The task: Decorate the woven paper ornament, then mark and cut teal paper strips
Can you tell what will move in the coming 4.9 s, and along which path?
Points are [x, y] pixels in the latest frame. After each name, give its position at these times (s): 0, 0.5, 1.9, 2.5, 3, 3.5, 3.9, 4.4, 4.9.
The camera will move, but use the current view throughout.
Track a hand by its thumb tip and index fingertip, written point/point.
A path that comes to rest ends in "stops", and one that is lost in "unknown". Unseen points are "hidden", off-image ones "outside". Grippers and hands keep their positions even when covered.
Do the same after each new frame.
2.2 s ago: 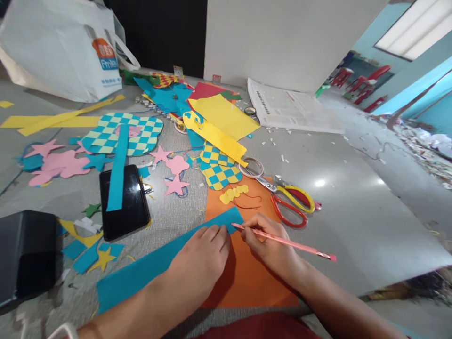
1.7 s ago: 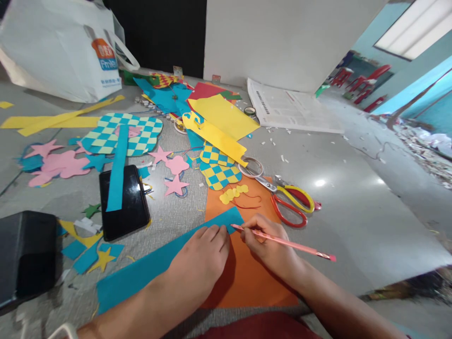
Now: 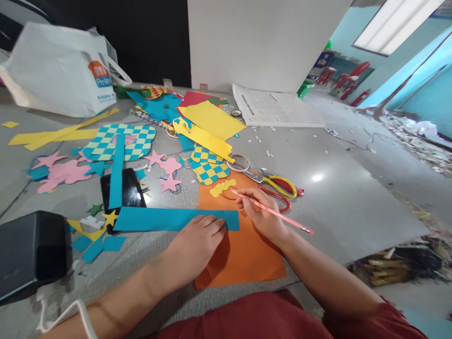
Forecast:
pink pencil: [272, 211] [270, 212] [265, 226] [265, 228] stops
long teal paper strip: [176, 219] hidden [188, 210] stops
right hand: [243, 197]/[236, 193] [236, 220]/[228, 223] [233, 232]/[232, 236] [233, 231]/[233, 237] [233, 233]/[233, 239] stops

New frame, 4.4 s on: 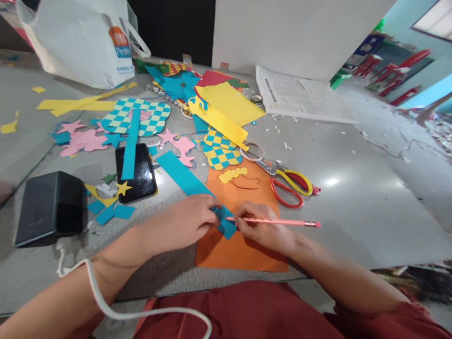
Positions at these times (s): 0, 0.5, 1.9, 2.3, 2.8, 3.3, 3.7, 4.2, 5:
pink pencil: [273, 221] [273, 222] [274, 219] [273, 219] [272, 220] [277, 208] [275, 183] [274, 187] [277, 219]
left hand: [211, 221]/[221, 232] [210, 222]/[220, 231] [209, 223]/[221, 232] [210, 222]/[220, 231] [211, 222]/[220, 231] [212, 222]/[218, 229] [215, 219]/[221, 222] [218, 219]/[222, 223] [209, 238]/[223, 235]
right hand: [236, 220]/[238, 225] [236, 221]/[237, 225] [238, 221]/[241, 227] [236, 218]/[238, 223] [236, 218]/[237, 223] [263, 190]/[255, 181] [277, 187]/[271, 163] [270, 191]/[270, 187] [239, 215]/[233, 217]

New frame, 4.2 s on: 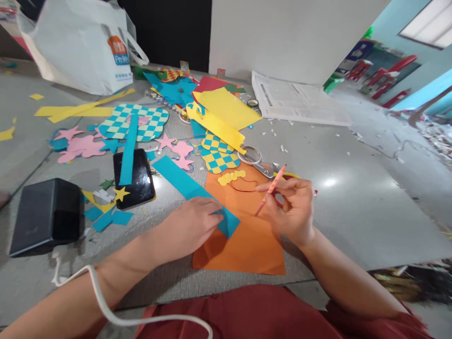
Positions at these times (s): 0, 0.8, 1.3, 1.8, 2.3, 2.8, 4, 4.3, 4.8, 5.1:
pink pencil: [271, 190] [275, 222] [271, 220] [271, 219] [270, 220] [271, 218] [269, 216] [269, 215] [269, 216] [287, 208]
left hand: [217, 223]/[220, 227] [208, 243]/[222, 239] stops
right hand: [268, 194]/[267, 190] [237, 219]/[231, 220] [235, 218]/[229, 222] [236, 220]/[232, 226] [235, 218]/[232, 222] [236, 220]/[233, 226] [235, 220]/[233, 227] [235, 220]/[233, 226] [234, 217]/[232, 224] [246, 202]/[241, 205]

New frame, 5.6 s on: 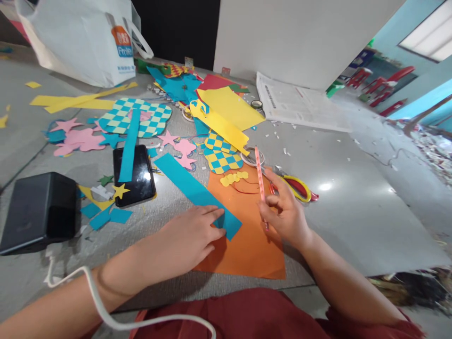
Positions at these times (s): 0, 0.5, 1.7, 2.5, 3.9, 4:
pink pencil: [261, 188] [274, 209] [275, 221] stops
right hand: [259, 201]/[257, 179] [273, 205]/[266, 217] [239, 220]/[234, 223] stops

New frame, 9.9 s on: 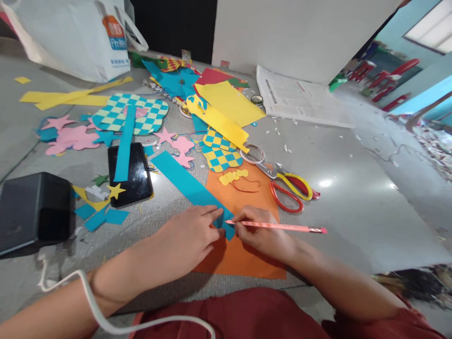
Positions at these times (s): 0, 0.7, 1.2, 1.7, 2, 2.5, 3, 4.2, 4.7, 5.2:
pink pencil: [275, 226] [275, 225] [277, 222] [276, 224] [277, 225] [275, 224] [283, 213] [284, 215] [278, 220] [275, 218]
left hand: [216, 239]/[212, 245] [215, 240]/[211, 245] [216, 241]/[212, 244] [217, 240]/[214, 244] [216, 241]/[214, 244] [216, 241]/[213, 244] [217, 240]/[220, 241] stops
right hand: [237, 222]/[233, 227] [236, 221]/[235, 228] [238, 220]/[237, 227] [237, 221]/[234, 227] [238, 220]/[237, 227] [237, 221]/[235, 227] [244, 214]/[243, 220] [244, 216]/[243, 222] [239, 218]/[235, 220] [238, 217]/[236, 221]

